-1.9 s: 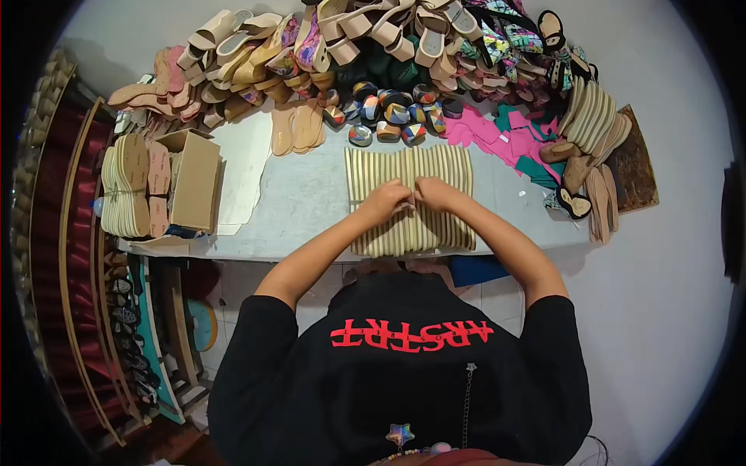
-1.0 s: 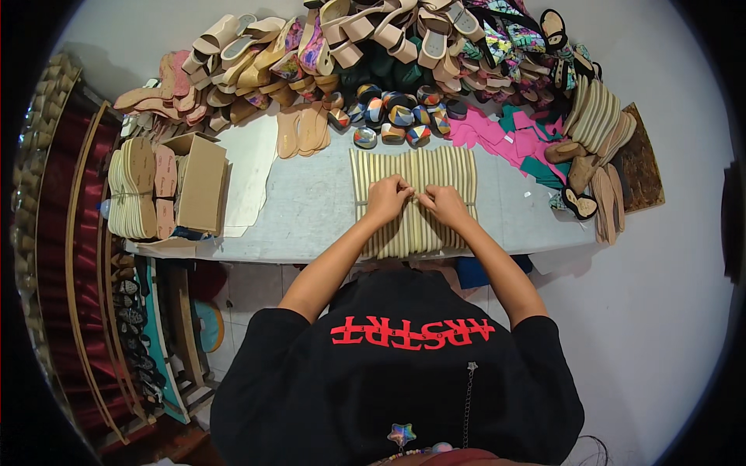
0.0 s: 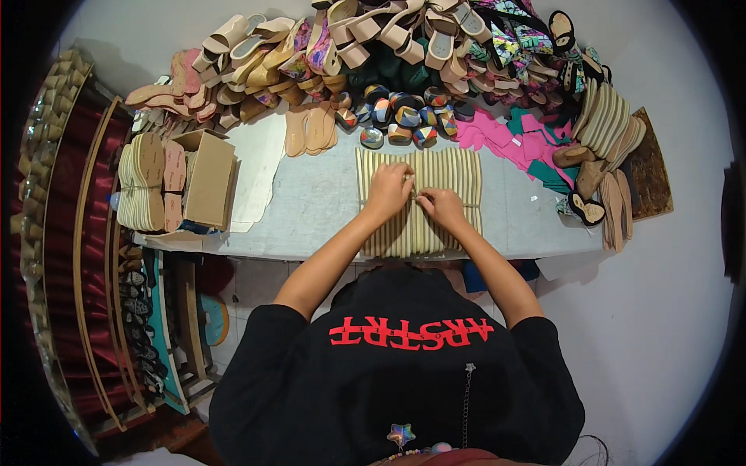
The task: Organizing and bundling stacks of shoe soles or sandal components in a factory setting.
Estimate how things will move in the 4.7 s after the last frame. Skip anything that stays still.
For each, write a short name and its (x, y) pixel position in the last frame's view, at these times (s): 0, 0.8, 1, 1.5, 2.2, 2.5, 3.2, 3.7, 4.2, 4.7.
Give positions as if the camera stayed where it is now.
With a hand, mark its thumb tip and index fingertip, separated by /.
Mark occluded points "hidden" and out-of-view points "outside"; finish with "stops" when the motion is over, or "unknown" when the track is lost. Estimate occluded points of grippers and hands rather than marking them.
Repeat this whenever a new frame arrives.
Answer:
left hand: (413, 184)/(408, 179) (412, 198)/(411, 194) (411, 200)/(411, 196) (406, 205)/(404, 203) (417, 195)/(411, 191) (422, 194)/(411, 196) (416, 200)/(407, 197) (413, 203)/(413, 203) (416, 200)/(414, 201) (417, 197)/(413, 199)
right hand: (419, 199)/(421, 195) (424, 197)/(427, 195) (423, 192)/(429, 192) (425, 194)/(431, 196) (431, 196)/(437, 198) (428, 201)/(433, 205) (427, 194)/(425, 196) stops

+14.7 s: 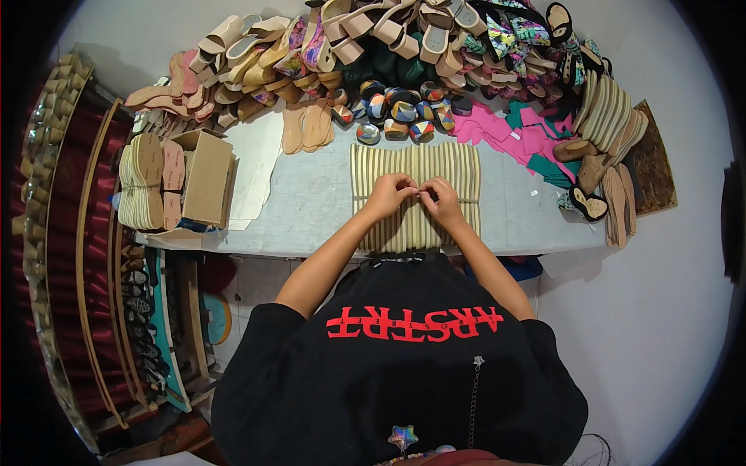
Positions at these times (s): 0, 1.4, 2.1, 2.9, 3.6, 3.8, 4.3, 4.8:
left hand: (415, 191)/(413, 189) (410, 188)/(409, 192) (412, 187)/(409, 185) (414, 197)/(414, 193) (408, 210)/(405, 211) (408, 210)/(403, 213) (416, 204)/(417, 204) (411, 200)/(410, 203)

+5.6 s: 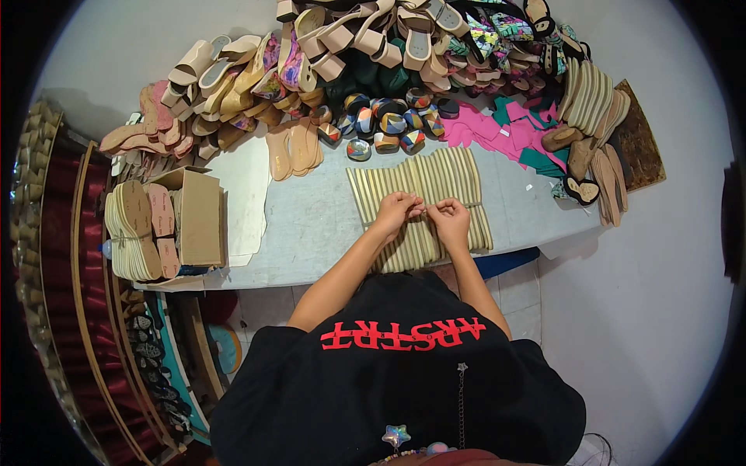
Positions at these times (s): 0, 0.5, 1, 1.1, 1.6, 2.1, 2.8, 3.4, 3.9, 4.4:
left hand: (413, 193)/(415, 202) (415, 193)/(417, 200) (418, 192)/(419, 200) (421, 194)/(418, 202) (412, 202)/(406, 200) (426, 226)/(435, 219) (414, 205)/(416, 200) (423, 209)/(421, 210) (425, 204)/(426, 206) (423, 206)/(427, 202)

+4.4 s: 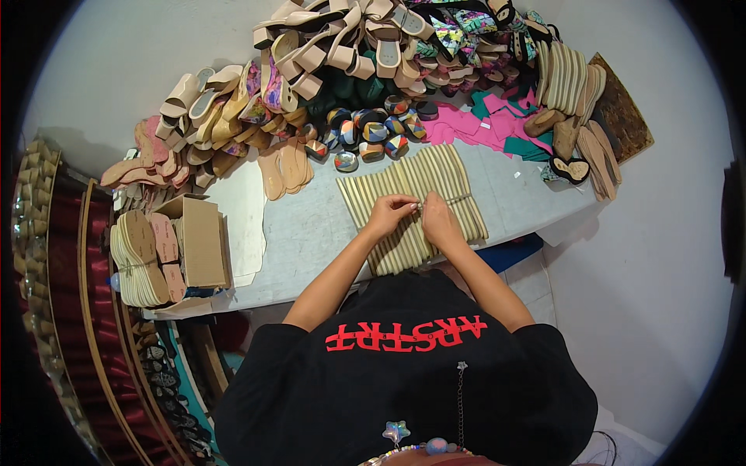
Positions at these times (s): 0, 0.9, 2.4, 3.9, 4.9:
left hand: (414, 205)/(417, 201) (406, 199)/(409, 203) (402, 208)/(398, 206) (411, 198)/(412, 197) (414, 203)/(415, 203)

